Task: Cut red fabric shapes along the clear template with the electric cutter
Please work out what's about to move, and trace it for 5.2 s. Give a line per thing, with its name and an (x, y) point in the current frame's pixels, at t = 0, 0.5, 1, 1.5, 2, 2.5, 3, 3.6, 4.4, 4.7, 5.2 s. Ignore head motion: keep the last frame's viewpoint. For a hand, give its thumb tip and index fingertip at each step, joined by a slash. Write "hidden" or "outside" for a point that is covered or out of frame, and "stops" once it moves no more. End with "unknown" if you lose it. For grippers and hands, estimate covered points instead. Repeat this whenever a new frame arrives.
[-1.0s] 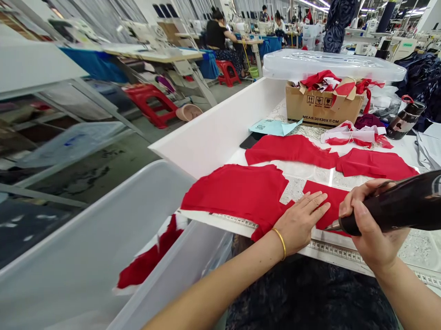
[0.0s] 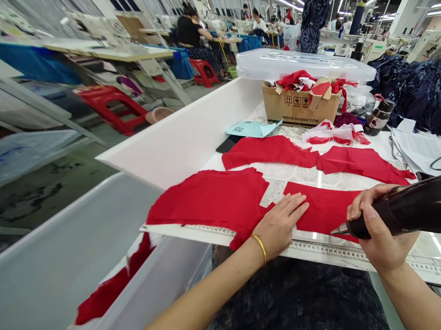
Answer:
black electric cutter: (403, 211) (428, 220) (395, 191) (337, 134) (324, 134) (320, 146) (333, 158) (338, 177) (352, 140) (349, 141) (373, 144)
left hand: (287, 218)/(310, 206) (286, 217)/(311, 204) (289, 231)/(311, 216) (324, 233)/(320, 209) (329, 241)/(318, 208) (332, 240)/(320, 210) (304, 247)/(309, 232) (301, 252)/(306, 238) (315, 212)/(316, 202) (316, 212)/(317, 205) (330, 221)/(331, 212)
right hand: (359, 203)/(377, 194) (393, 208)/(410, 200) (364, 183)/(381, 172) (299, 145)/(311, 137) (291, 143)/(302, 139) (284, 155)/(296, 148) (294, 166)/(305, 155) (301, 181)/(312, 174) (315, 147)/(326, 141) (315, 147)/(326, 144) (332, 151)/(341, 149)

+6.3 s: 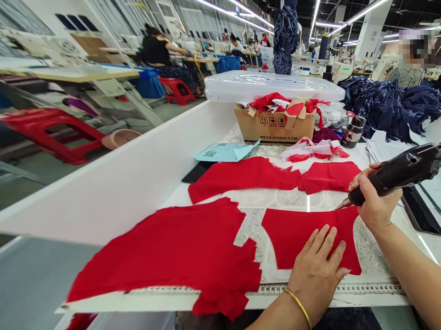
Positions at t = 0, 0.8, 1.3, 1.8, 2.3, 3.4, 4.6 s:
black electric cutter: (396, 172) (413, 172) (424, 169) (421, 168) (423, 161) hidden (394, 184)
red fabric piece: (303, 234) (303, 234) (303, 234) (303, 234) (317, 240) (226, 218) hidden
clear plastic template: (303, 234) (303, 234) (303, 234) (303, 234) (317, 238) hidden hidden
left hand: (351, 268)/(344, 243) (362, 282)/(351, 246) (355, 276)/(351, 246) (331, 253)/(335, 234) (287, 218)/(288, 221) (138, 206)/(161, 208) (272, 215)/(281, 210)
right hand: (357, 176)/(369, 169) (371, 173)/(383, 169) (380, 170)/(391, 167) (380, 169)/(390, 166) (385, 166)/(410, 162) (282, 229)/(293, 226) (319, 227)/(314, 230)

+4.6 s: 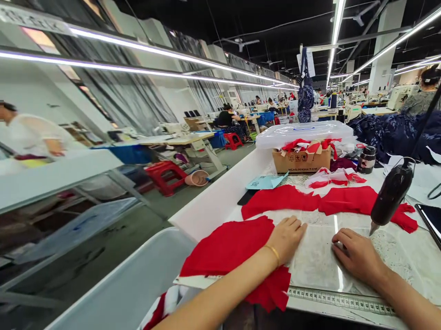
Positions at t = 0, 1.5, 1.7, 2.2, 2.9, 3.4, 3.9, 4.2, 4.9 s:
red fabric piece: hidden (333, 240) (333, 246) (335, 240) (347, 245) (336, 245) stops
clear plastic template: hidden hidden hidden hidden hidden (304, 214) (301, 210) (304, 207) (326, 236)
left hand: (298, 232)/(305, 228) (308, 255)/(307, 263) (312, 288)/(313, 260) (325, 309)/(322, 258) (328, 279)/(325, 245) (308, 256)/(311, 239) (299, 243)/(300, 231) (308, 220)/(305, 213) (293, 236)/(294, 241)
right hand: (337, 243)/(333, 247) (342, 238)/(337, 244) (363, 235)/(356, 238) (413, 256)/(402, 248) (387, 265)/(380, 257) (317, 207)/(315, 208) (314, 204)/(313, 206) (319, 207)/(321, 211) (388, 257)/(394, 269)

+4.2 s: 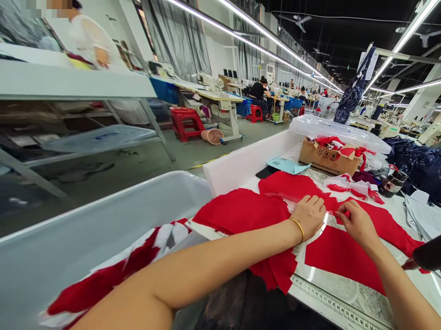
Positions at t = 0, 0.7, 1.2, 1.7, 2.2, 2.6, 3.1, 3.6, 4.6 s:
black electric cutter: (429, 255) (429, 255) (429, 255) (429, 255) (429, 255) (421, 237) outside outside outside
clear plastic template: (324, 205) (332, 240) (344, 254) (345, 255) (335, 252) stops
left hand: (322, 219)/(321, 210) (307, 228)/(305, 233) (321, 247)/(320, 252) (318, 251)/(321, 256) (338, 284)/(349, 268) (361, 314)/(367, 272) outside/(420, 326) outside/(432, 329) outside/(436, 329)
right hand: (338, 211)/(338, 216) (397, 287)/(399, 301) (428, 303)/(428, 315) (435, 306)/(435, 325) (432, 263)/outside (433, 240)/outside outside outside outside

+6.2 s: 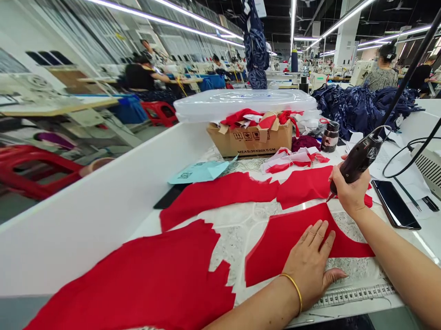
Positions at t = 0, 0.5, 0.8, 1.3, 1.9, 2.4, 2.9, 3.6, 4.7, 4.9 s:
black electric cutter: (358, 160) (359, 162) (356, 179) (295, 219) (255, 234) (247, 260) (255, 257) (294, 178) (290, 189) (285, 199)
left hand: (344, 273)/(334, 233) (348, 278)/(335, 234) (348, 303)/(326, 246) (334, 309)/(308, 252) (330, 289)/(317, 248) (334, 291)/(317, 245) unknown
right hand: (331, 166)/(341, 161) (330, 167)/(341, 165) (335, 173)/(346, 167) (266, 217)/(285, 199) (217, 245)/(233, 223) (211, 267)/(227, 244) (220, 263)/(238, 238) (257, 191)/(271, 180) (253, 200)/(267, 194) (249, 204)/(267, 191)

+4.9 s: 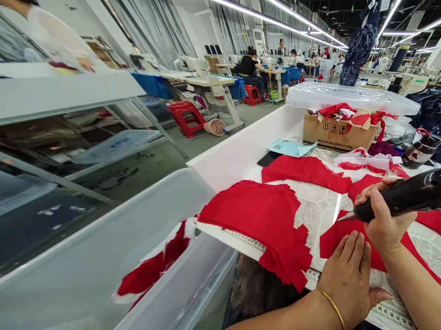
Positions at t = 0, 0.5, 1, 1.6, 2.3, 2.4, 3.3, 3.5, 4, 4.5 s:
black electric cutter: (403, 196) (402, 200) (406, 200) (431, 184) outside outside outside outside (439, 235) outside
left hand: (395, 297)/(367, 243) (397, 299)/(368, 244) (397, 296)/(369, 244) (390, 282)/(362, 235) (389, 287)/(365, 238) (386, 285)/(364, 238) (381, 278)/(360, 240) (358, 271)/(347, 239) (320, 265)/(341, 246) (322, 263)/(338, 250)
right hand: (369, 188)/(380, 183) (365, 195)/(376, 187) (365, 195)/(375, 191) (392, 177)/(402, 174) (405, 178)/(416, 177) (407, 179)/(418, 179) (433, 181)/outside (437, 191)/outside (378, 227)/(394, 216) (407, 229)/(422, 220)

